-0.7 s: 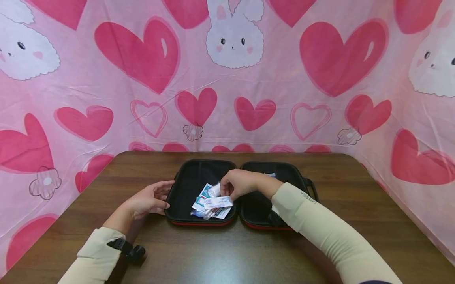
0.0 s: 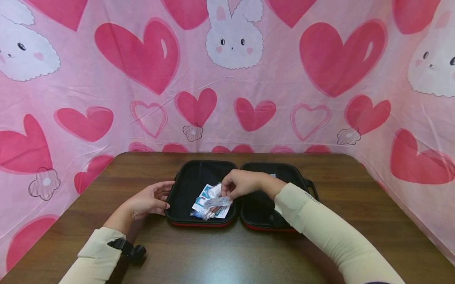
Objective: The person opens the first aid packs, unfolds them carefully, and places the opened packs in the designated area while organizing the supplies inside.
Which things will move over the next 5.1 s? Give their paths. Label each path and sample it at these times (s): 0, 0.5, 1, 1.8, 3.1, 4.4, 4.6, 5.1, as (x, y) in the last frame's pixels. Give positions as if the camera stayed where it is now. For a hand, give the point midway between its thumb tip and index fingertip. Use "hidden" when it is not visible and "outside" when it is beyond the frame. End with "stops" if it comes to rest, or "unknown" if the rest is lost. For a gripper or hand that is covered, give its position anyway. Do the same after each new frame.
long white bandage packet: (218, 202) (228, 194) (241, 190) (265, 183) (294, 186) (281, 189) (280, 189) (272, 190)
right hand: (227, 200) (234, 193) (248, 187) (275, 178) (306, 184) (292, 191) (290, 189) (285, 190)

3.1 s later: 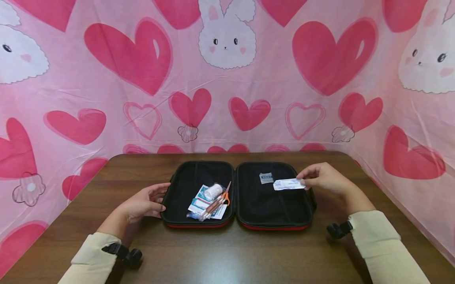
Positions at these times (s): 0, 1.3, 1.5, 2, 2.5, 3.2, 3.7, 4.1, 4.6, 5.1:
long white bandage packet: (289, 185) (276, 188) (274, 188) (267, 190) stops
right hand: (301, 182) (288, 190) (285, 188) (280, 189) (280, 188) (272, 181) (256, 181) (243, 185) (229, 194) (222, 201)

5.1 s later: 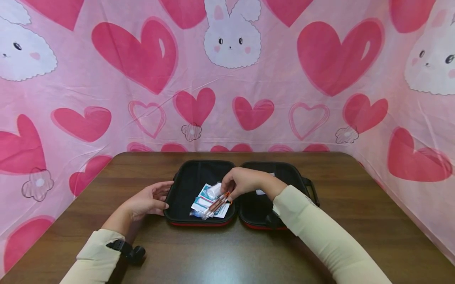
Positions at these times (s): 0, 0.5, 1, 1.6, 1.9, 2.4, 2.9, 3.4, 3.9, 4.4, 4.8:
clear pack of brown cotton swabs: (215, 207) (215, 207) (216, 208) (219, 199) (226, 196) (242, 192) (259, 189) (278, 191) (295, 194) (305, 194) (303, 196)
right hand: (225, 200) (222, 204) (224, 206) (229, 197) (235, 194) (253, 191) (272, 189) (292, 192) (310, 195) (320, 195) (316, 195)

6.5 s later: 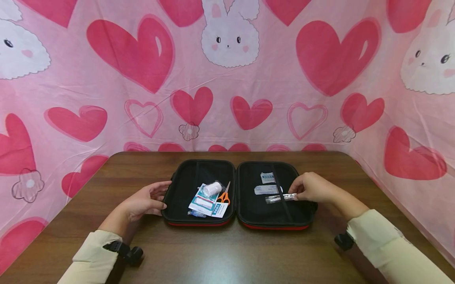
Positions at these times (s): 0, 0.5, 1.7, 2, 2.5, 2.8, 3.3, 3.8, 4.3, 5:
clear pack of brown cotton swabs: (282, 198) (273, 197) (266, 198) stops
wrapped white gauze roll: (213, 189) (213, 189) (213, 189) (213, 189) (213, 189) (213, 189) (213, 189) (213, 189) (212, 188) (220, 179)
right hand: (293, 199) (286, 199) (280, 190) (270, 185) (251, 182) (240, 182) (222, 182) (214, 189) (215, 189) (223, 180)

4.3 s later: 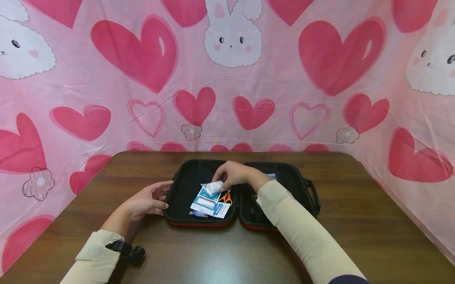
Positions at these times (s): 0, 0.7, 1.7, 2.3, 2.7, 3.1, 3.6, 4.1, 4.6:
wrapped white gauze roll: (214, 188) (222, 179) (245, 184) (260, 189) (270, 191) (279, 193) (290, 195) (303, 201) (304, 204)
right hand: (217, 189) (225, 180) (249, 185) (265, 190) (274, 193) (284, 194) (296, 197) (308, 202) (309, 205)

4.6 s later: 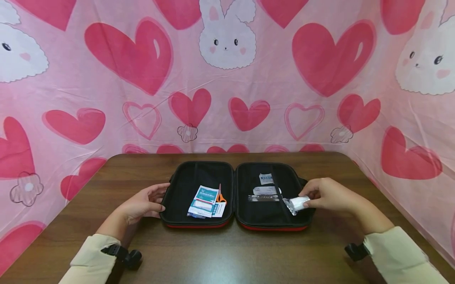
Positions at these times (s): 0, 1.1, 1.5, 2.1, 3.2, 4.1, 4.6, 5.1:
wrapped white gauze roll: (299, 204) (288, 209) (286, 210) (280, 210) (268, 210) stops
left hand: (166, 198) (165, 198) (166, 198) (165, 198) (165, 198) (165, 199) (158, 195) (156, 186)
right hand: (304, 205) (291, 212) (288, 213) (286, 211) (282, 211) (291, 208) (299, 201) (306, 191)

